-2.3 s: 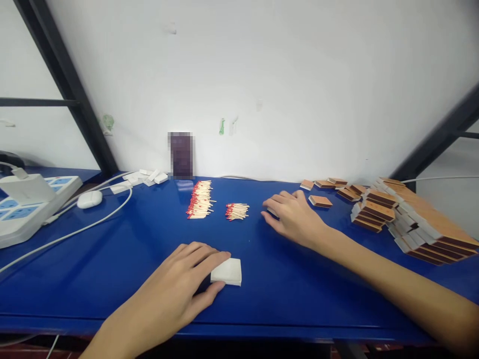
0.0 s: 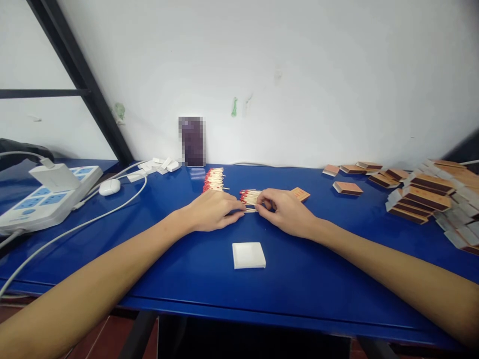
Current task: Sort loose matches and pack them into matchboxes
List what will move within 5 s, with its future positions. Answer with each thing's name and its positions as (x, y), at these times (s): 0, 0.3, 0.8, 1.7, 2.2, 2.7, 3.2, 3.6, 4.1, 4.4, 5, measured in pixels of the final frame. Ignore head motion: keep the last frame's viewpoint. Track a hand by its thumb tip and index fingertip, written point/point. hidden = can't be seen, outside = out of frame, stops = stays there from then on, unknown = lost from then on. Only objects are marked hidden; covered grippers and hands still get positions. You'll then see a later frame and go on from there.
right hand: (258, 205)/(262, 210) (258, 205)/(262, 208) (261, 207)/(260, 210) (258, 211)/(247, 211) (259, 211)/(249, 213) (259, 212)/(251, 214) (260, 212)/(261, 216) (260, 206)/(255, 210) (260, 207)/(253, 212) (259, 211)/(253, 215) (261, 206)/(255, 208)

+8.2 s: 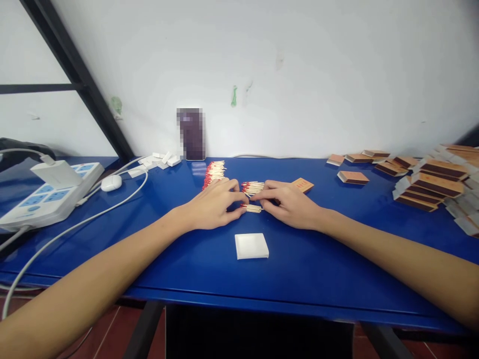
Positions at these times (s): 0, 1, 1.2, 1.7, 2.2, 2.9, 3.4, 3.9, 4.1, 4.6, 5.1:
left hand: (245, 210)/(247, 208) (247, 211)/(248, 197) (247, 212)/(249, 199) (246, 213)/(248, 202) (246, 213)/(250, 194) (248, 214)/(249, 197) (248, 215)/(249, 198) (248, 215)/(246, 202) (248, 215)/(250, 196) stops
right hand: (263, 201)/(250, 203) (260, 199)/(256, 200) (261, 199)/(258, 202) (259, 196)/(260, 204) (262, 195)/(257, 198) (262, 197)/(257, 200) (260, 195)/(258, 200) (260, 200)/(260, 204) (264, 194)/(259, 196) stops

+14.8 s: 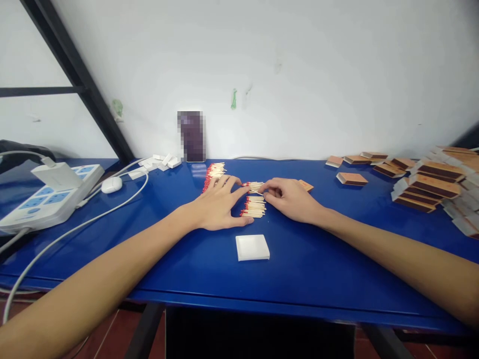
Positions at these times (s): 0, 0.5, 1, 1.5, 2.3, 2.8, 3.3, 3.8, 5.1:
left hand: (254, 222)/(253, 188) (253, 221)/(254, 188) (253, 221)/(257, 192) (254, 222)/(257, 194) (254, 221)/(252, 190) (254, 221)/(252, 190) (254, 219)/(250, 190) (255, 220)/(250, 199) (244, 206)/(252, 199)

